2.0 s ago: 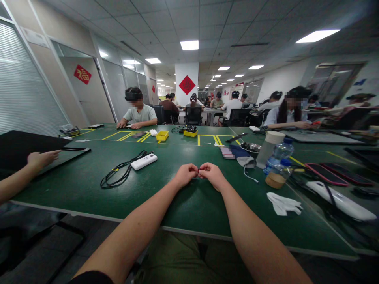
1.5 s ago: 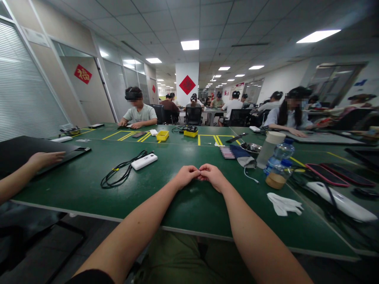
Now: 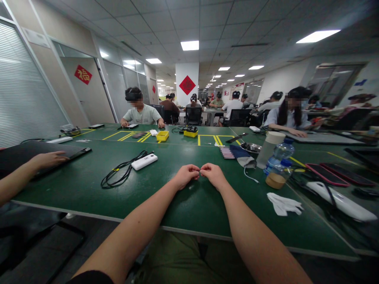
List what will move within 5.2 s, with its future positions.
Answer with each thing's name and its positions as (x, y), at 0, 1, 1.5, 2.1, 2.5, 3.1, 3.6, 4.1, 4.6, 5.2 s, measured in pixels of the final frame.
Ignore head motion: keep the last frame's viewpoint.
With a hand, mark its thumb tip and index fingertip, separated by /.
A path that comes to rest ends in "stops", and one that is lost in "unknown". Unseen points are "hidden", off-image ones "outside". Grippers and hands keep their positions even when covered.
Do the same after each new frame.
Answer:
left hand: (200, 175)/(200, 172) (199, 174)/(201, 171) (199, 173)/(200, 172) (196, 166)/(199, 170) (199, 173)/(200, 170) (200, 174)/(201, 171) (199, 173)/(200, 171) stops

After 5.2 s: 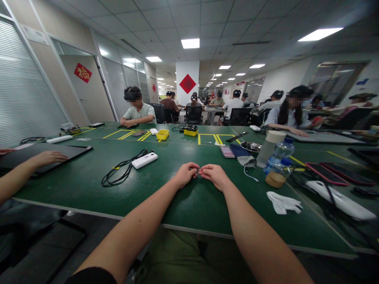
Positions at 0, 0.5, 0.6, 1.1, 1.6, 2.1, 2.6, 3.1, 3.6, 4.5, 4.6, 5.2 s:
left hand: (198, 171)/(199, 169) (198, 172)/(200, 170) (198, 173)/(200, 170) (197, 173)/(200, 169) (198, 172)/(200, 167) (194, 163)/(199, 168) (200, 174)/(200, 170) (198, 172)/(199, 169) stops
right hand: (202, 172)/(202, 169) (200, 173)/(202, 171) (200, 173)/(202, 171) (200, 173)/(203, 171) (201, 173)/(202, 170) (206, 164)/(203, 169) (201, 172)/(202, 170) stops

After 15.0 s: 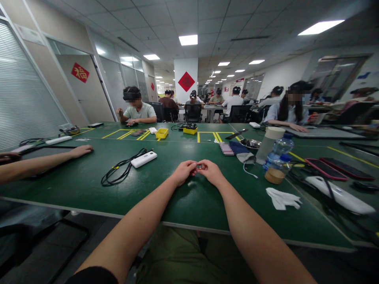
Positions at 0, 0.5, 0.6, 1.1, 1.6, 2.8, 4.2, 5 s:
small shiny metal part: (200, 166) (200, 166) (199, 167) (192, 163) hidden hidden (197, 172) (195, 168)
left hand: (197, 164)/(200, 166) (197, 164)/(199, 167) (198, 165)/(200, 166) (193, 164)/(194, 164) (197, 170)/(196, 171) (152, 159)/(157, 162) (198, 175)/(199, 172) (197, 174)/(197, 171)
right hand: (198, 171)/(197, 166) (197, 170)/(198, 166) (197, 171)/(197, 166) (196, 170)/(197, 161) (198, 168)/(197, 163) (197, 169)/(196, 168) (207, 177)/(207, 175) (202, 173)/(200, 170)

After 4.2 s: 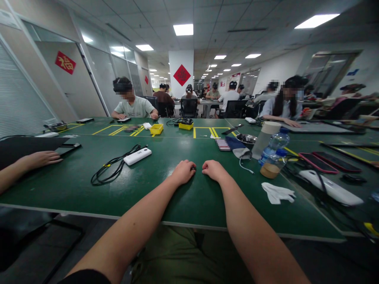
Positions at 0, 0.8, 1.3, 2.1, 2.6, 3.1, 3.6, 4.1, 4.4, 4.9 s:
left hand: (195, 171)/(196, 168) (193, 171)/(194, 167) (193, 167)/(194, 163) (193, 165)/(194, 161) (191, 160)/(194, 162) (193, 165)/(195, 161) (191, 162)/(194, 161) (193, 167)/(195, 161) (190, 161)/(194, 160) (191, 163)/(194, 161)
right hand: (203, 173)/(203, 171) (199, 169)/(196, 166) (198, 165)/(198, 163) (198, 165)/(197, 163) (198, 165)/(196, 164) (198, 167)/(197, 164) (198, 162)/(197, 163) (197, 166)/(198, 163) stops

